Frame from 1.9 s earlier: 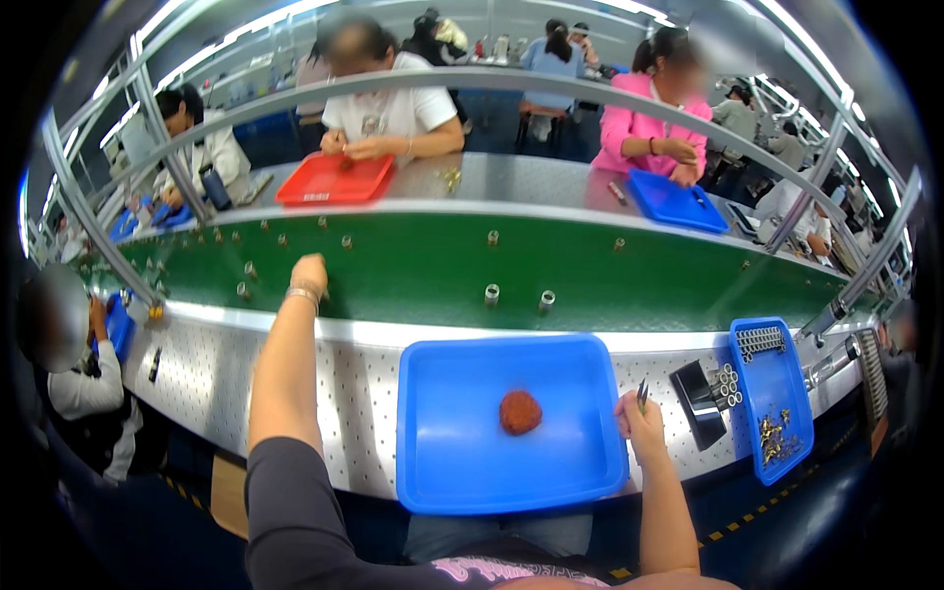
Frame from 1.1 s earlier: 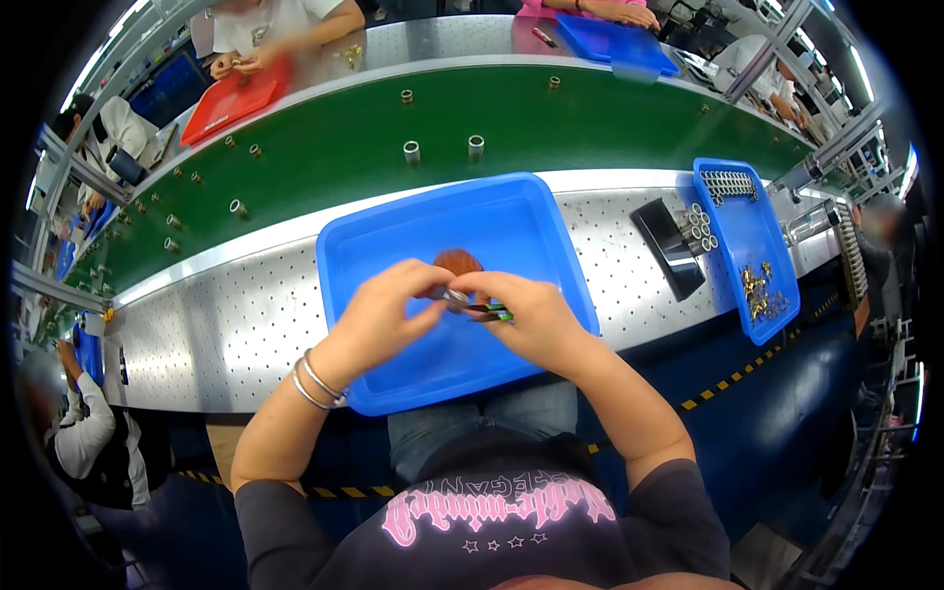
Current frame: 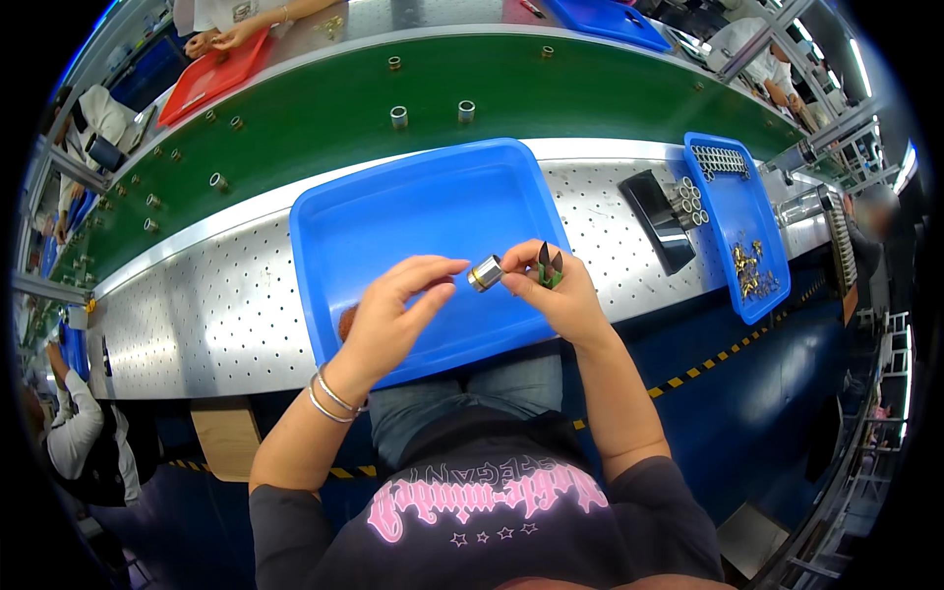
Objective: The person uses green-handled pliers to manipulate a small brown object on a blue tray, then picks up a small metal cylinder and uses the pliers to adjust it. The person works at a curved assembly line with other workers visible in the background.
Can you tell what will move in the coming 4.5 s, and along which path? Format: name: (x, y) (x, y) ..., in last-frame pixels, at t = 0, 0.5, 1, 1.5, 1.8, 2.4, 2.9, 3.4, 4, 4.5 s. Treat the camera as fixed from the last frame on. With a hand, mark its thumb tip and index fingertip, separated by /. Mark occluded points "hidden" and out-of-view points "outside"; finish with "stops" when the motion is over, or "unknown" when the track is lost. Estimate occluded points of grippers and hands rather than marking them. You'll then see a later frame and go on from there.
green-handled snips: (549, 270) (551, 283) (483, 312) (527, 295) (524, 293) (526, 291) (525, 290) (535, 273) (547, 271) (538, 281)
silver metal cylinder with brass base: (485, 273) (475, 288) (446, 288) (453, 282) (453, 285) (437, 275) (434, 271) (457, 288) (446, 279) (447, 283)
left hand: (450, 292)/(462, 273) (467, 311)/(467, 263) (455, 307)/(449, 256) (444, 298)/(440, 258) (456, 305)/(451, 262) (434, 290)/(433, 254) (423, 283)/(424, 248) (452, 305)/(440, 247) (440, 294)/(439, 256) (444, 298)/(444, 259)
right hand: (508, 280)/(507, 270) (505, 290)/(501, 277) (463, 292)/(460, 281) (477, 300)/(477, 298) (475, 293)/(471, 294) (473, 294)/(471, 291) (475, 296)/(473, 292) (488, 286)/(485, 267) (491, 279)/(491, 275) (483, 288)/(483, 284)

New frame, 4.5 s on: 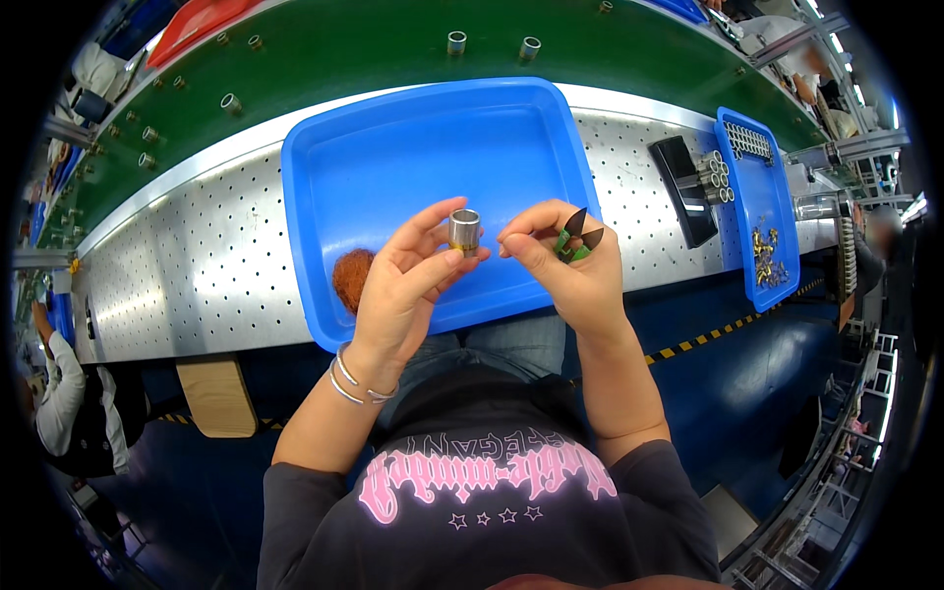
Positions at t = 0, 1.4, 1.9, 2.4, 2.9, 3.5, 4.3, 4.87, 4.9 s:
green-handled snips: (574, 240) (515, 242) (510, 250) (517, 251) (495, 249) (530, 244) (534, 248) (528, 265) (529, 265)
right hand: (510, 242)/(509, 237) (496, 254)/(499, 224) (491, 257)/(497, 238) (492, 255)/(496, 233) (476, 259)/(483, 241) (496, 248)/(499, 230) (506, 245)/(506, 228) (513, 265)/(506, 239) (514, 265)/(506, 239)

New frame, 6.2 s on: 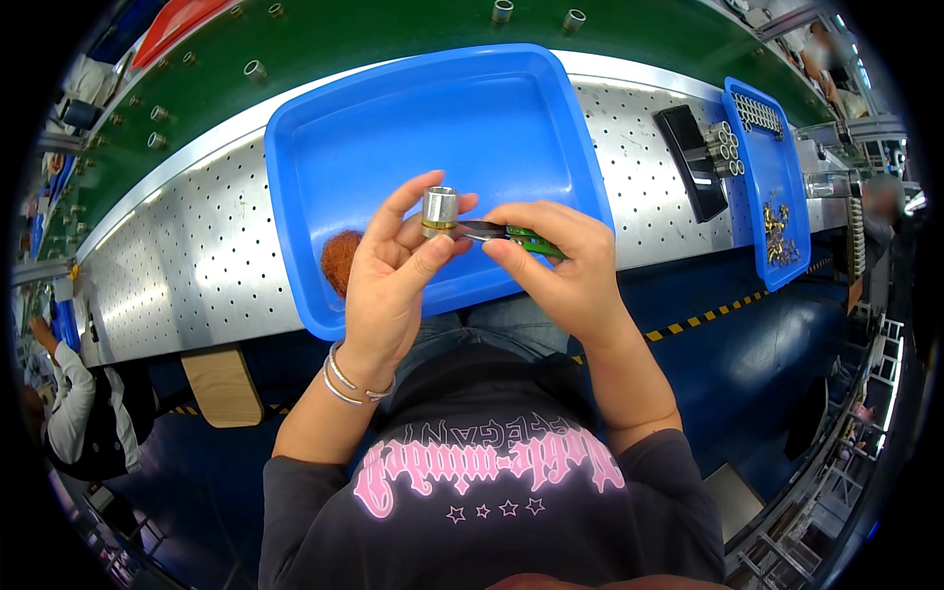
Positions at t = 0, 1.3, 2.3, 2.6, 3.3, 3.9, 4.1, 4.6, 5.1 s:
green-handled snips: (510, 235) (531, 222) (558, 218) (526, 258) (510, 253) (482, 265) (490, 219) (571, 176) (588, 181)
silver metal cylinder with brass base: (440, 209) (471, 243) (454, 233) (454, 230) (457, 235) (451, 240) (458, 253) (442, 219) (455, 221)
left hand: (449, 235)/(438, 176) (478, 269)/(465, 200) (469, 266)/(443, 201) (473, 261)/(442, 203) (458, 261)/(447, 212) (454, 264)/(461, 216) (464, 272)/(454, 209) (434, 241)/(430, 179) (438, 238)/(450, 186)
right hand: (492, 247)/(498, 221) (493, 240)/(493, 219) (510, 226)/(499, 217) (500, 262)/(485, 234) (485, 260)/(488, 240) (476, 268)/(474, 241) (468, 238)/(472, 214) (521, 199)/(525, 197) (533, 200)/(535, 191)

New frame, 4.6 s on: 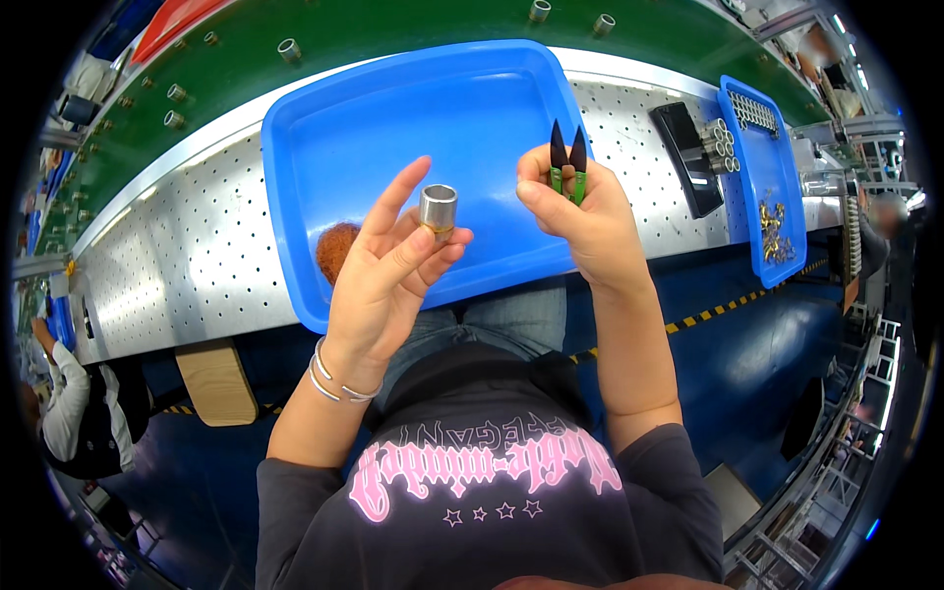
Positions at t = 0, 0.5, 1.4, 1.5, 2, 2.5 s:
green-handled snips: (568, 167) (584, 171) (552, 174) (546, 173) (526, 177) (483, 218)
silver metal cylinder with brass base: (438, 209) (451, 212) (447, 212) (447, 214) (449, 227) (423, 200)
left hand: (430, 230)/(427, 171) (434, 228)/(447, 178) (437, 231)/(437, 180) (440, 233)/(437, 180) (449, 248)/(443, 198) (416, 221)/(411, 174)
right hand: (518, 189)/(521, 187) (529, 190)/(531, 181) (484, 204)/(490, 191) (478, 204)/(484, 191) (456, 207)/(462, 193) (463, 229)/(466, 196)

